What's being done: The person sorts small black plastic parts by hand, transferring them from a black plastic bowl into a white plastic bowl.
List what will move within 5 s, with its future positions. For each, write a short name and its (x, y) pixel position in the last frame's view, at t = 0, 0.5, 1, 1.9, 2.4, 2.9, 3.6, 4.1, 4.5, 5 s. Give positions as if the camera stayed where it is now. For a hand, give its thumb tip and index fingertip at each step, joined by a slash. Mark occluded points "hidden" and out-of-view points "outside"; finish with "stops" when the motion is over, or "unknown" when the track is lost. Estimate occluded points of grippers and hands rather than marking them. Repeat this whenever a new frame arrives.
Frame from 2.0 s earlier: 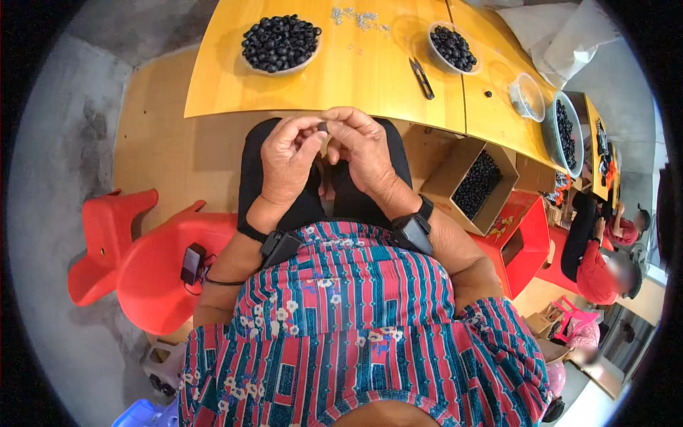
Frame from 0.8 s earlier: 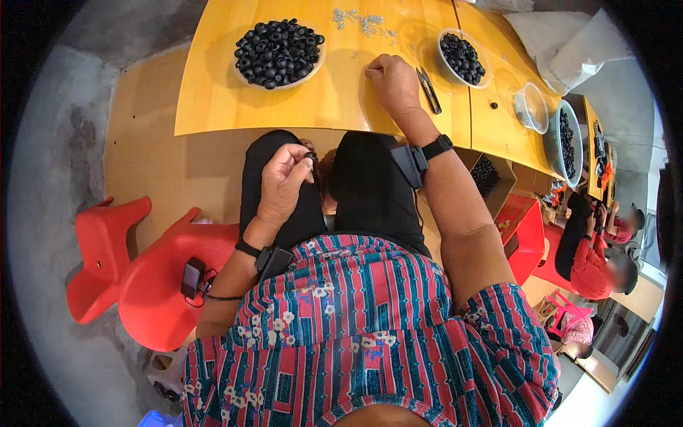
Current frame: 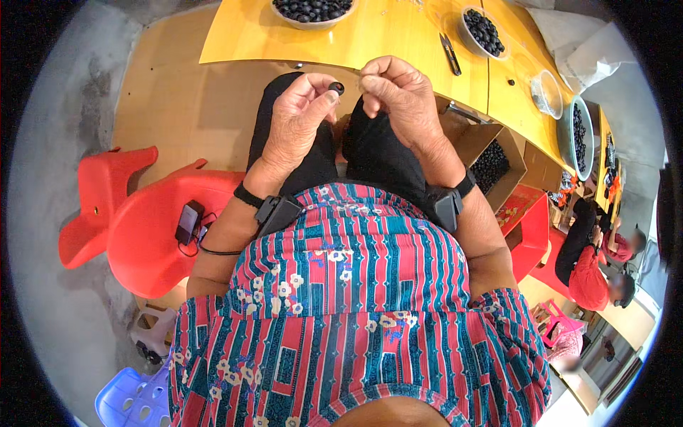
black plastic bead shell: (336, 88) (351, 94) (354, 97) (332, 119) (334, 129) (332, 130) (329, 130) (327, 127) stops
left hand: (334, 94)/(337, 87) (347, 101)/(346, 92) (353, 103)/(354, 96) (332, 123)/(332, 118) (335, 136)/(334, 130) (333, 136)/(332, 131) (331, 139)/(330, 133) (329, 135)/(328, 129) stops
right hand: (367, 78)/(363, 76) (361, 84)/(360, 85) (360, 85)/(357, 91) (344, 90)/(337, 82) (322, 50)/(317, 35) (338, 39)/(329, 30) outside outside outside outside

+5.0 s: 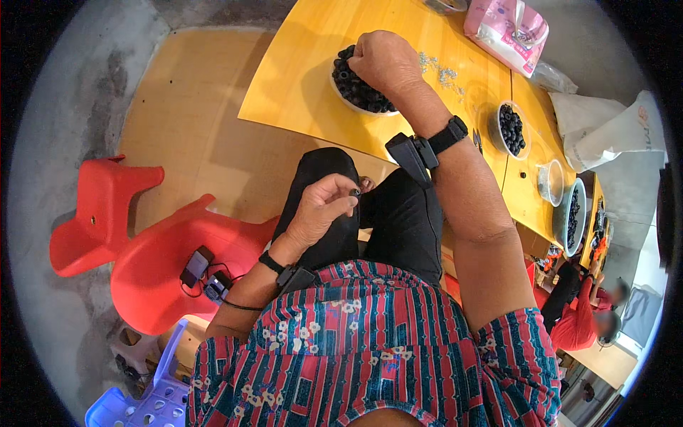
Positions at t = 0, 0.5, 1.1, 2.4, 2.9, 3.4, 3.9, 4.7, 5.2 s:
black plastic bead shell: (354, 192) (353, 190) (349, 180) (348, 183) (347, 187) (272, 27) (275, 55) (299, 128) (350, 138)
small black plastic insert: hidden hidden hidden hidden (397, 32) hidden hidden hidden (411, 156)
black plastic bead shell: hidden hidden hidden hidden hidden (334, 42) (332, 69) hidden hidden
left hand: (355, 200)/(355, 194) (353, 198)/(354, 192) (348, 187)/(349, 180) (347, 189)/(348, 181) (347, 193)/(346, 186) (269, 29)/(276, 26) (271, 57)/(279, 54) (296, 131)/(300, 124) (347, 141)/(352, 137)
right hand: (360, 59)/(366, 56) (363, 56)/(368, 51) (396, 54)/(399, 53) (367, 58)/(370, 51) (407, 33)/(400, 37) (402, 20)/(391, 24) (324, 65)/(335, 54) (379, 60)/(386, 51) (417, 148)/(407, 131)

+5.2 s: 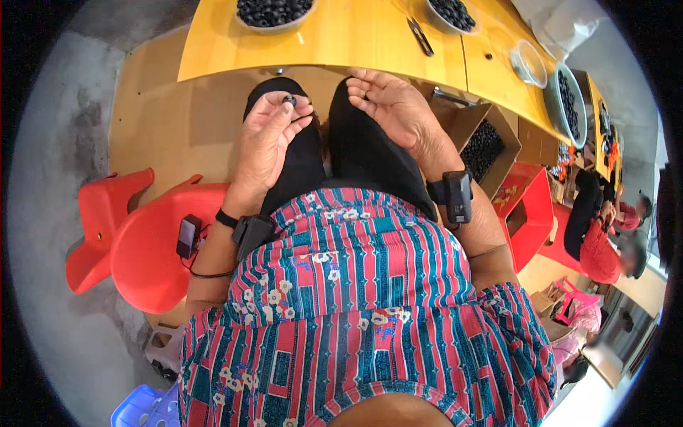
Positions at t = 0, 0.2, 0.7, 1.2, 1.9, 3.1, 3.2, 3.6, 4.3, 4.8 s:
black plastic bead shell: (289, 100) (310, 93) (320, 81) (329, 91) (331, 95) (327, 93) (327, 93) (328, 93) (327, 94) (322, 89)
small black plastic insert: (365, 97) (360, 98) (358, 85) (352, 88) (342, 93) (343, 90) (343, 88) (337, 90) (335, 91) (331, 87)
left hand: (286, 104)/(292, 99) (302, 97)/(309, 89) (313, 86)/(321, 80) (323, 98)/(330, 88) (326, 103)/(332, 90) (319, 101)/(327, 90) stops
right hand: (367, 87)/(353, 75) (356, 101)/(349, 70) (361, 90)/(354, 62) (359, 88)/(351, 75) (352, 94)/(343, 83) (352, 91)/(346, 79) (351, 90)/(346, 78) (348, 89)/(345, 75) (345, 89)/(343, 77) (338, 90)/(339, 84)

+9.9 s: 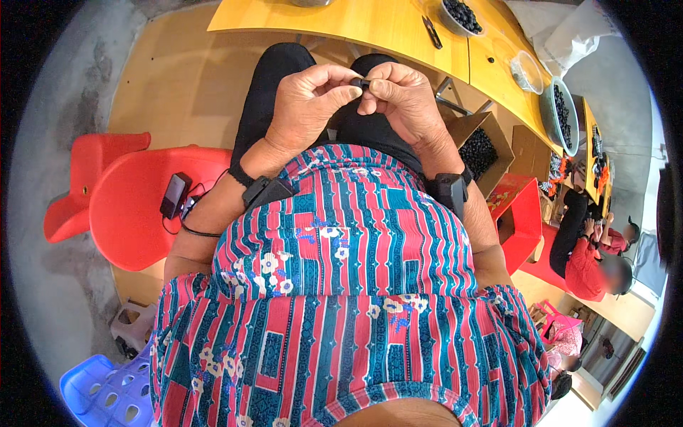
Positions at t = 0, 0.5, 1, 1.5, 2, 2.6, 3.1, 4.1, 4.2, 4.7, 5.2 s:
right hand: (374, 81)/(371, 84) (373, 83)/(371, 88) (376, 80)/(370, 82) (376, 79)/(370, 78) (367, 79)/(367, 80) (367, 82)/(366, 85) (373, 79)/(357, 94) (354, 101)/(362, 83) (354, 101)/(361, 84) (372, 78)/(359, 97) (372, 77)/(358, 95)

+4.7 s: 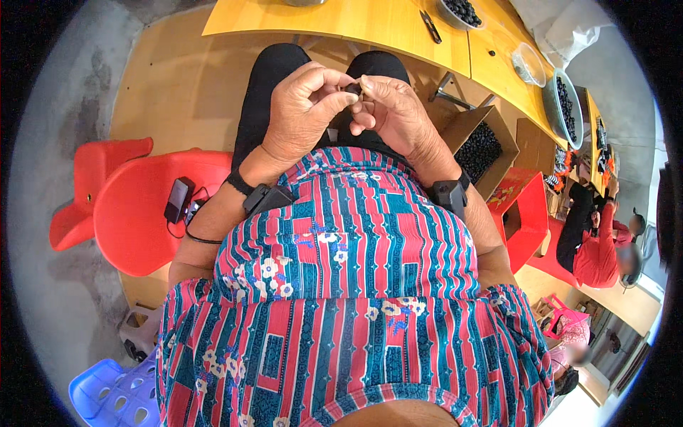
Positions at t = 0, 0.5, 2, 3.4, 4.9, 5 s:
left hand: (352, 96)/(349, 86) (349, 96)/(347, 90) (351, 97)/(351, 88) (363, 100)/(363, 76) stops
right hand: (367, 80)/(356, 99) (368, 78)/(355, 97) (365, 82)/(359, 90) (351, 101)/(350, 85) (354, 94)/(350, 83) (354, 93)/(351, 83)

